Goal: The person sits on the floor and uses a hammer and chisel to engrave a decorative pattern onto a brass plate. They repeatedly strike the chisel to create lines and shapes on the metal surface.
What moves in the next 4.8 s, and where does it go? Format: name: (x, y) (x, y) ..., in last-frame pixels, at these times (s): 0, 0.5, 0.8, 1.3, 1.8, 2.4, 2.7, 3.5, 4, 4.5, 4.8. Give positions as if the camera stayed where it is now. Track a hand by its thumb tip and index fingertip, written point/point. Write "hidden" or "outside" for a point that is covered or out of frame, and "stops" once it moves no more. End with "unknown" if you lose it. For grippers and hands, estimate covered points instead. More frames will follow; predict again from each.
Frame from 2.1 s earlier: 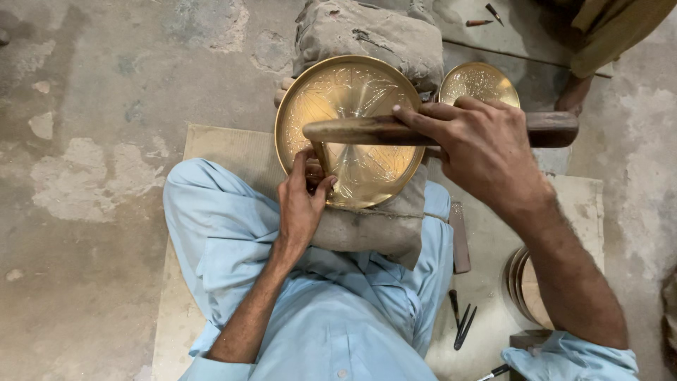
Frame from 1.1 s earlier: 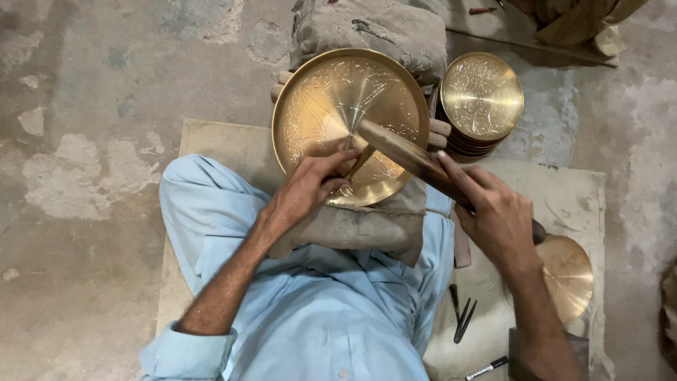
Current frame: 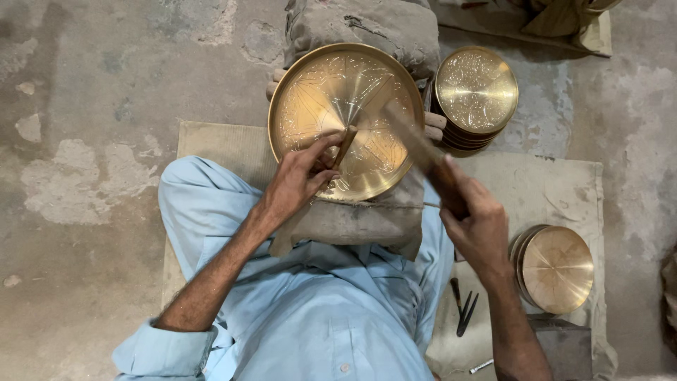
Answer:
long wooden mallet stick: (439, 171) (442, 193) (448, 223) (403, 265) (396, 266) (411, 247) (405, 240) (423, 206) (417, 209) (406, 234) (410, 241)
small engraving chisel: (343, 150) (359, 167) (362, 182) (356, 203) (356, 203) (356, 188) (355, 177) (351, 164) (349, 168) (352, 181) (354, 182)
left hand: (340, 174)/(343, 131) (338, 184)/(361, 156) (339, 183)/(364, 170) (336, 198)/(363, 192) (335, 198)/(360, 192) (333, 188)/(360, 178) (327, 186)/(357, 165) (329, 179)/(350, 158) (328, 180)/(352, 154) (329, 176)/(355, 169) (330, 182)/(355, 170)
right hand: (440, 205)/(447, 152) (436, 222)/(454, 174) (423, 257)/(449, 214) (388, 283)/(416, 250) (389, 285)/(414, 256) (393, 274)/(417, 237) (398, 267)/(419, 225) (425, 235)/(439, 188) (423, 239)/(430, 189) (407, 267)/(424, 228) (396, 267)/(420, 237)

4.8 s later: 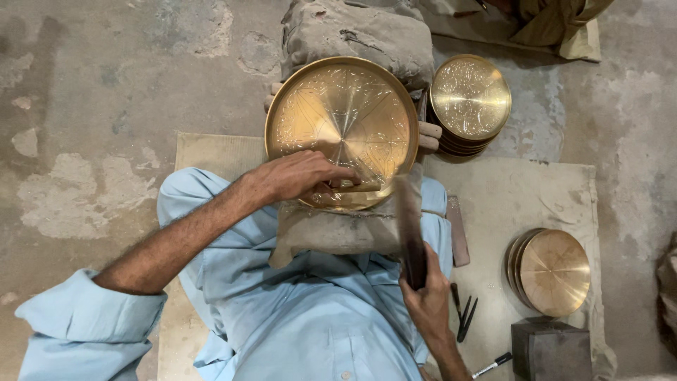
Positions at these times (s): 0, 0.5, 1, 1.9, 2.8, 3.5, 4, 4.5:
long wooden mallet stick: (413, 246) (409, 251) (428, 193) (429, 139) (432, 147) (433, 219) (437, 221) (433, 212)
small engraving chisel: (357, 188) (354, 174) (323, 155) (325, 155) (330, 157) (361, 175) stops
left hand: (333, 188)/(357, 176) (330, 179)/(356, 165) (330, 180)/(318, 141) (331, 179)/(321, 145) (334, 181)/(328, 143) (339, 189)/(364, 165) (342, 177)/(368, 167) (337, 180)/(361, 166)
right hand: (400, 272)/(423, 241) (402, 279)/(417, 245) (425, 222)/(437, 180) (439, 157)/(417, 114) (445, 168)/(426, 118) (438, 249)/(444, 201) (440, 245)/(451, 204) (435, 237)/(445, 192)

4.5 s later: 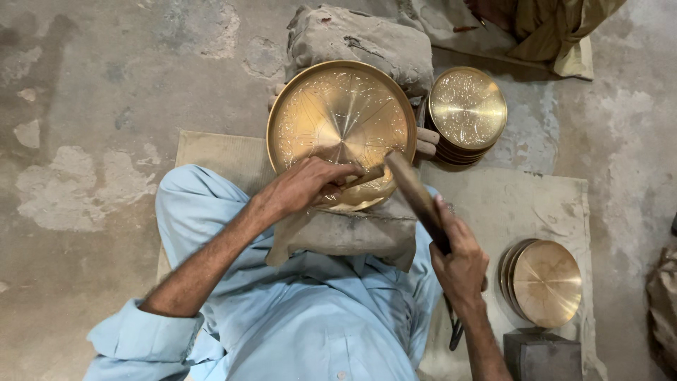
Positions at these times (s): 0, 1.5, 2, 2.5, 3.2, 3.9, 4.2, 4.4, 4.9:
long wooden mallet stick: (431, 217) (409, 124) (406, 120) (414, 129) (426, 106) (459, 150) (433, 147) (422, 137) (418, 133)
small engraving chisel: (361, 180) (318, 159) (312, 161) (306, 167) (262, 176) (289, 149) (309, 148) (320, 151) (324, 150)
left hand: (338, 183)/(361, 170) (329, 181)/(312, 147) (327, 181)/(304, 155) (317, 180)/(303, 154) (279, 204)/(265, 172) (304, 170)/(282, 138) (323, 172)/(299, 136) (328, 175)/(314, 137) (329, 172)/(322, 138)
right hand: (432, 242)/(444, 198) (420, 141)/(394, 102) (412, 128)/(378, 96) (421, 135)/(388, 107) (413, 136)/(430, 116) (417, 180)/(433, 164) (384, 199)/(395, 177) (410, 179)/(425, 140) (430, 163)/(426, 113)

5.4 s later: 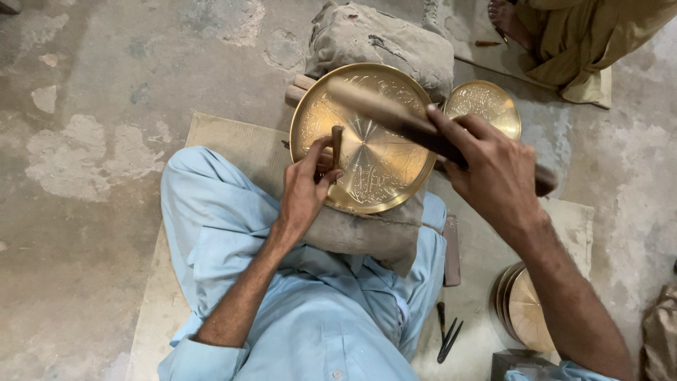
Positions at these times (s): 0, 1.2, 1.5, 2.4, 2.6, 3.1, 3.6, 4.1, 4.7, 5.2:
long wooden mallet stick: (439, 138) (408, 126) (422, 136) (407, 130) (427, 138) (434, 141) (440, 133) (437, 131) (428, 130) (431, 133)
small engraving chisel: (336, 150) (322, 160) (321, 164) (323, 172) (316, 174) (328, 149) (330, 149) (327, 151) (323, 154) (323, 158)
left hand: (341, 173)/(334, 139) (337, 177)/(315, 154) (339, 181)/(314, 155) (344, 186)/(316, 162) (334, 175)/(320, 154) (336, 167)/(322, 132) (337, 169)/(328, 133) (336, 169)/(321, 138) (334, 172)/(314, 141) (339, 173)/(316, 147)
right hand: (442, 160)/(433, 114) (424, 133)/(391, 106) (419, 135)/(387, 111) (415, 138)/(385, 110) (429, 140)/(403, 115) (441, 161)/(428, 119) (440, 148)/(422, 104) (437, 144)/(412, 106) (435, 140)/(405, 108) (424, 139)/(388, 105)

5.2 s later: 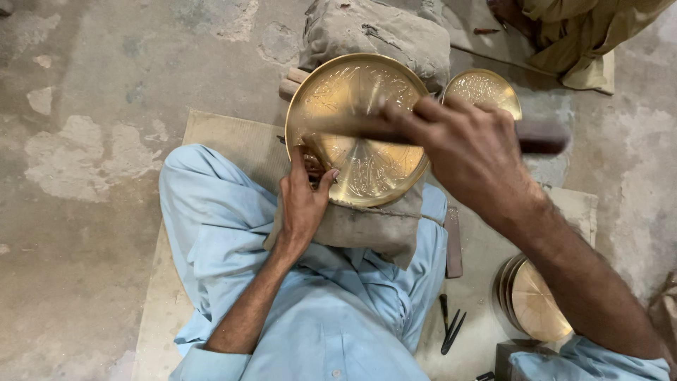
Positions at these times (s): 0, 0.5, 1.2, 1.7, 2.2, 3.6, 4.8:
long wooden mallet stick: (428, 129) (422, 123) (468, 184) (471, 156) (444, 119) (440, 204) (432, 143)
small engraving chisel: (319, 156) (353, 153) (372, 170) (362, 154) (340, 146) (369, 166) (303, 147)
left hand: (337, 170)/(312, 144) (351, 173)/(359, 142) (350, 180)/(379, 154) (352, 174)/(361, 139) (346, 169)/(336, 133) (356, 176)/(384, 159) (317, 161)/(297, 138)
right hand: (421, 135)/(383, 101) (441, 158)/(435, 103) (453, 216)/(470, 173) (463, 195)/(466, 140) (452, 155)/(461, 104) (446, 225)/(451, 203) (419, 174)/(437, 140)

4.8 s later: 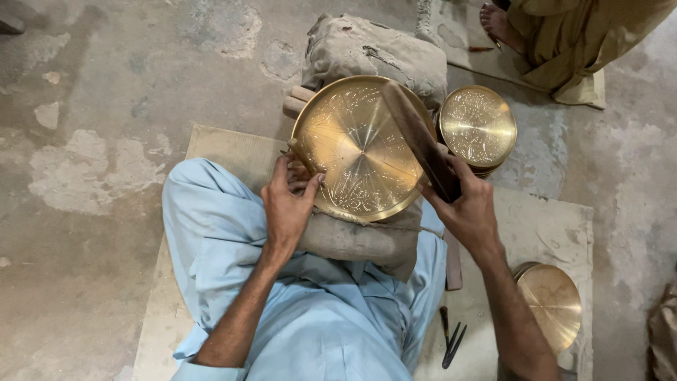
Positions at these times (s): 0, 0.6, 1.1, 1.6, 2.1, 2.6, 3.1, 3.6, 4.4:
long wooden mallet stick: (432, 157) (371, 141) (414, 129) (423, 131) (417, 132) (411, 135) (423, 140) (426, 138) (404, 135)
small engraving chisel: (306, 161) (303, 165) (309, 163) (317, 156) (319, 155) (314, 163) (310, 162) (311, 161) (301, 172)
left hand: (320, 174)/(300, 152) (320, 174)/(296, 159) (324, 173)/(305, 162) (328, 175)/(313, 151) (328, 175)/(316, 146) (328, 177)/(310, 153) (324, 177)/(308, 157) (322, 178)/(303, 153) (323, 185)/(297, 165)
right hand: (419, 187)/(437, 154) (387, 150)/(357, 114) (401, 134)/(373, 108) (420, 136)/(393, 104) (428, 144)/(405, 105) (420, 145)/(394, 108) (428, 146)/(398, 119) (429, 146)/(399, 119) (392, 143)/(354, 117)

